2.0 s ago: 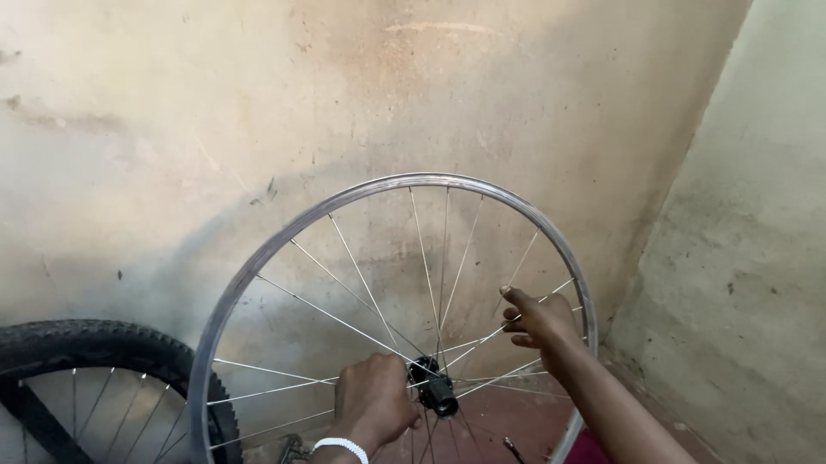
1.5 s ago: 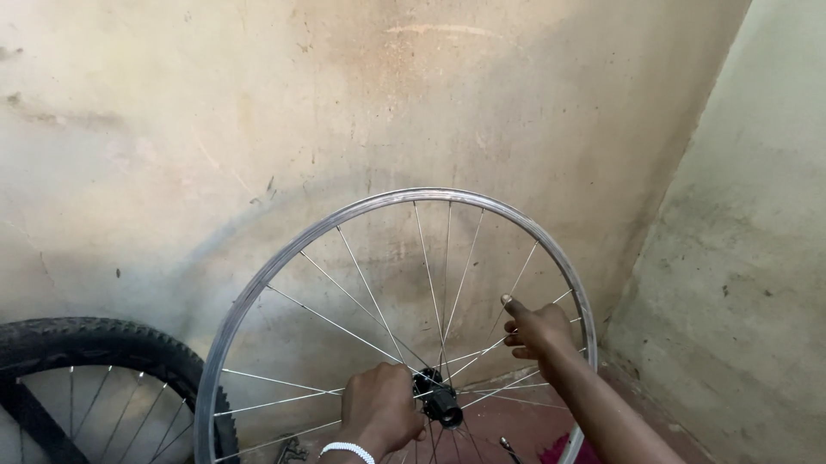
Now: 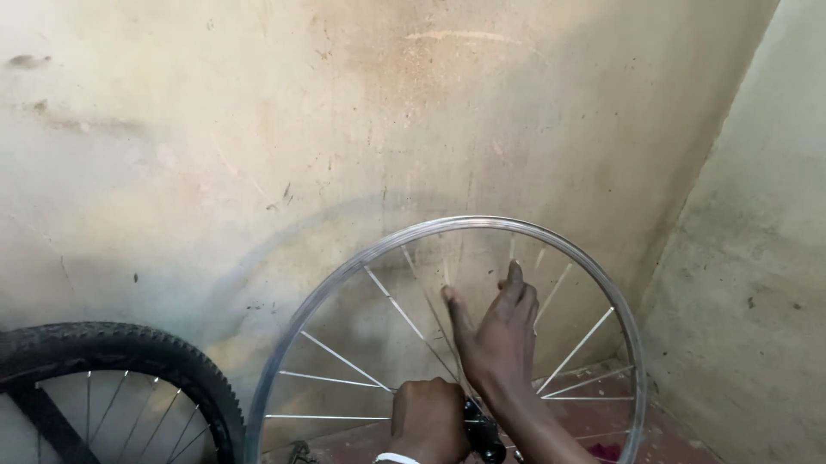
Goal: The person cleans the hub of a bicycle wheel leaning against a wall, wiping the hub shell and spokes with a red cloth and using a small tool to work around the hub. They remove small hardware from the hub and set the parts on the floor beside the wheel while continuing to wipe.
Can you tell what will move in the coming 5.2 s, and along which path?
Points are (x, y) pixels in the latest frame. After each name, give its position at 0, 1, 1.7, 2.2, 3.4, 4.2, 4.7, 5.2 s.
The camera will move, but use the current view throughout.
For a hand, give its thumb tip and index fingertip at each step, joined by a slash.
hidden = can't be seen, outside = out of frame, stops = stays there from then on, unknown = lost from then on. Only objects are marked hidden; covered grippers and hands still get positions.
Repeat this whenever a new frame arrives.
silver spoked bicycle wheel without tire: (467, 415) (475, 418) (537, 376) (521, 358) (436, 256) (433, 277) (435, 282) (421, 295)
left hand: (452, 427)/(445, 420) (473, 420)/(467, 416) (394, 420)/(378, 410) (447, 421)/(398, 455) (415, 358)/(406, 397) (401, 382)/(399, 408) (396, 380)/(382, 417) (430, 348)/(409, 355)
right hand: (451, 294)/(518, 266) (416, 315)/(446, 292) (407, 336)/(413, 289) (392, 368)/(373, 316) (420, 434)/(487, 396) (481, 422)/(496, 405) (478, 433)/(490, 417) (463, 450)/(476, 422)

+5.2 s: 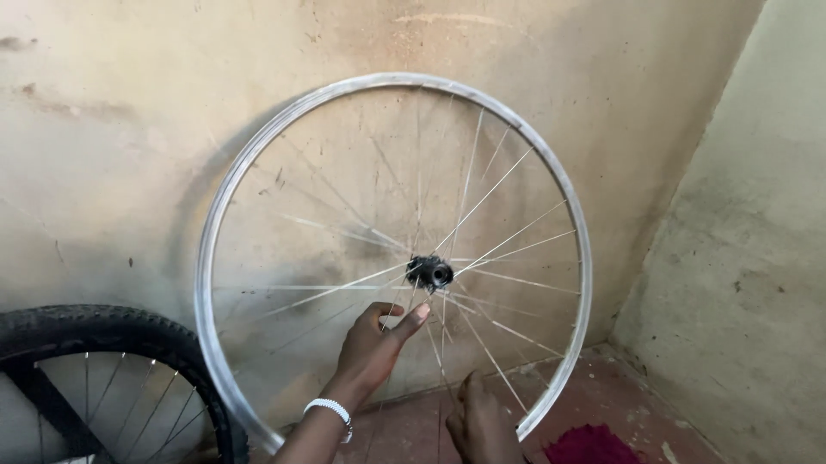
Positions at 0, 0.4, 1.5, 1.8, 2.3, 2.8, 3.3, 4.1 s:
silver spoked bicycle wheel without tire: (418, 272) (394, 289) (403, 305) (400, 306) (396, 315) (403, 320) (411, 324) (408, 329)
left hand: (421, 313)/(404, 323) (428, 323)/(386, 327) (435, 351)/(402, 343) (422, 350)/(401, 339) (419, 354)/(404, 341) (420, 355)/(410, 351) (411, 345)/(414, 350) (431, 367)/(413, 355)
right hand: (457, 419)/(469, 393) (458, 427)/(463, 402) (441, 316)/(451, 326) (429, 338)/(434, 316) (442, 323)/(449, 314) (426, 358)/(444, 311) (439, 366)/(445, 321) (459, 348)/(452, 331)

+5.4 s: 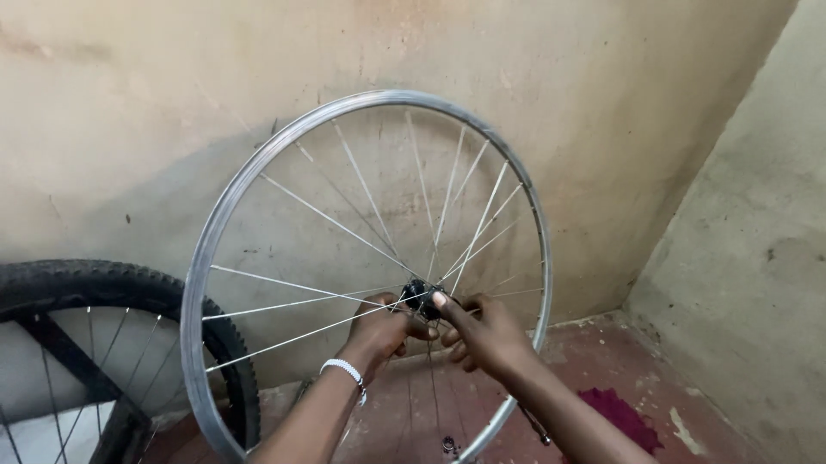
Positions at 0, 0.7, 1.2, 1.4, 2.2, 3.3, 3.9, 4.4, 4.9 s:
silver spoked bicycle wheel without tire: (408, 295) (418, 304) (421, 317) (420, 315) stops
small ring-shaped metal hub part: (448, 445) (448, 445) (448, 445) (448, 445) (448, 445) (448, 445) (467, 435) (471, 431) (474, 439)
left hand: (422, 328)/(413, 320) (408, 334)/(413, 322) (417, 350)/(404, 343) (421, 348)/(394, 345) (413, 342)/(383, 326) (416, 345)/(389, 330) stops
right hand: (438, 299)/(451, 314) (434, 336)/(427, 340) (433, 337)/(426, 350) (431, 337)/(424, 349) outside (497, 431)/(488, 425) (465, 452)/(465, 441) (476, 447)/(473, 441) (475, 450)/(477, 446)

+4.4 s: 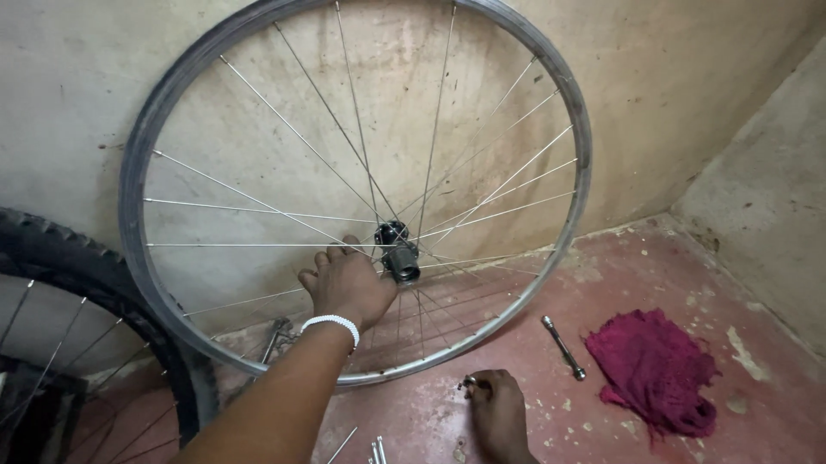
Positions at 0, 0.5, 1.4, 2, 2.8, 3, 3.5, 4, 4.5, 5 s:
silver spoked bicycle wheel without tire: (386, 229) (386, 233) (386, 232) (388, 234) (393, 236) (393, 232) (388, 235) (315, 190) stops
small ring-shaped metal hub part: (469, 383) (472, 386) (478, 382) (477, 382) (479, 384) (484, 380) (499, 370) (534, 346) (697, 237) (561, 315)
left hand: (392, 278)/(352, 255) (385, 282)/(356, 261) (386, 282)/(354, 259) (390, 283)/(356, 258) (395, 279)/(361, 260) (398, 277)/(359, 260) (374, 274)/(345, 267) (444, 301)/(436, 313) (526, 311)/(524, 251) (450, 334)/(451, 321)
right hand: (475, 394)/(472, 386) (474, 392)/(477, 386) (481, 386)/(475, 383) (483, 386)/(478, 383) (489, 384)/(479, 386) (491, 378)/(485, 379) (620, 388)/(622, 399) (699, 362)/(700, 379) (620, 223)/(595, 237) (546, 247)/(523, 264)

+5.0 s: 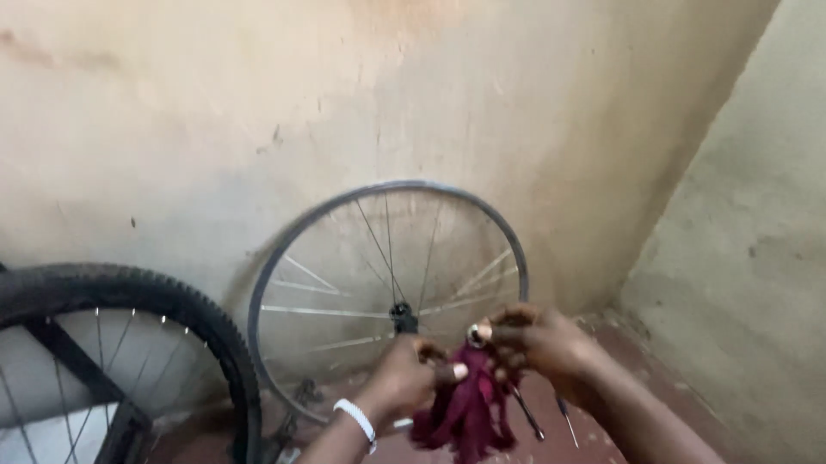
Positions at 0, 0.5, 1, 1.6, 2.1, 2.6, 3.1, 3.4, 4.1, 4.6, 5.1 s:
dark red cloth: (467, 406) (441, 375) (430, 351) (447, 372) (445, 362) (452, 374) (456, 371) (450, 373) (449, 369) (455, 352) (444, 367)
small ring-shaped metal hub part: (476, 336) hidden hidden (447, 318) (443, 300) (446, 305) (453, 308) (455, 311) (460, 310) (469, 293) (463, 301)
left hand: (451, 362)/(451, 357) (433, 310)/(437, 314) (415, 302)/(414, 309) (438, 307)/(446, 306) (427, 309)/(432, 301) (432, 310)/(440, 293) (439, 308)/(453, 299) (442, 310)/(450, 298) (442, 313)/(447, 299) (444, 318)/(449, 286) (433, 293)/(451, 296)
right hand: (488, 323)/(480, 329) (463, 339)/(449, 329) (451, 354)/(439, 347) (465, 331)/(452, 314) (456, 330)/(454, 306) (455, 344)/(461, 339) (462, 340)/(466, 324) (454, 333)/(460, 302) (456, 334)/(451, 302) (469, 313)/(470, 289) (463, 320)/(462, 290)

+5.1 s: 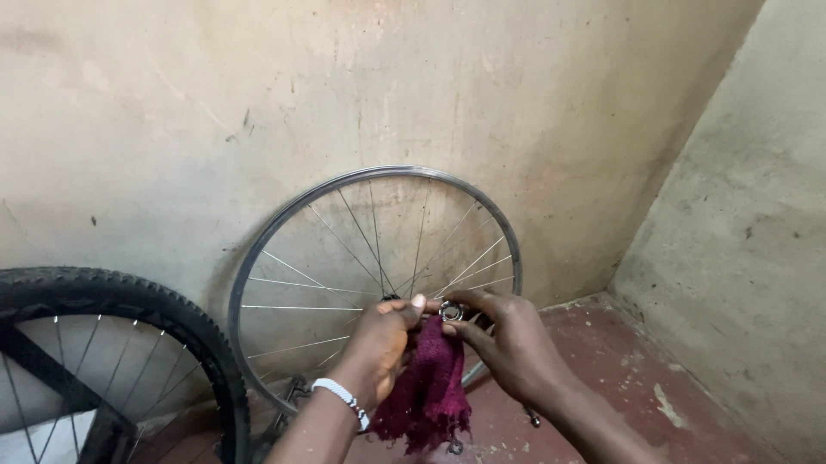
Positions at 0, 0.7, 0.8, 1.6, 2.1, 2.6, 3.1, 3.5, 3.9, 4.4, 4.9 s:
dark red cloth: (429, 387) (449, 386) (450, 387) (451, 376) (446, 369) (450, 352) (509, 397) (484, 400) (466, 397) (474, 405) (447, 406)
small ring-shaped metal hub part: (450, 312) (446, 300) (447, 300) hidden hidden hidden (428, 312) (438, 313) stops
left hand: (420, 305)/(438, 306) (432, 298)/(445, 308) (433, 299)/(447, 308) (428, 311)/(434, 314) (411, 307)/(416, 308) (410, 312)/(414, 323) (421, 303)/(424, 299) (426, 308)/(436, 296) (433, 316)/(441, 297) (436, 329)/(443, 304) (436, 333)/(441, 305)
right hand: (451, 332)/(449, 301) (447, 319)/(440, 293) (447, 320)/(440, 293) (465, 355)/(477, 343) (492, 341)/(488, 345) (500, 296)/(488, 287) (479, 302)/(476, 289) (462, 314)/(465, 318) (464, 312)/(460, 312) (461, 323)/(461, 315) (460, 327)/(460, 310)

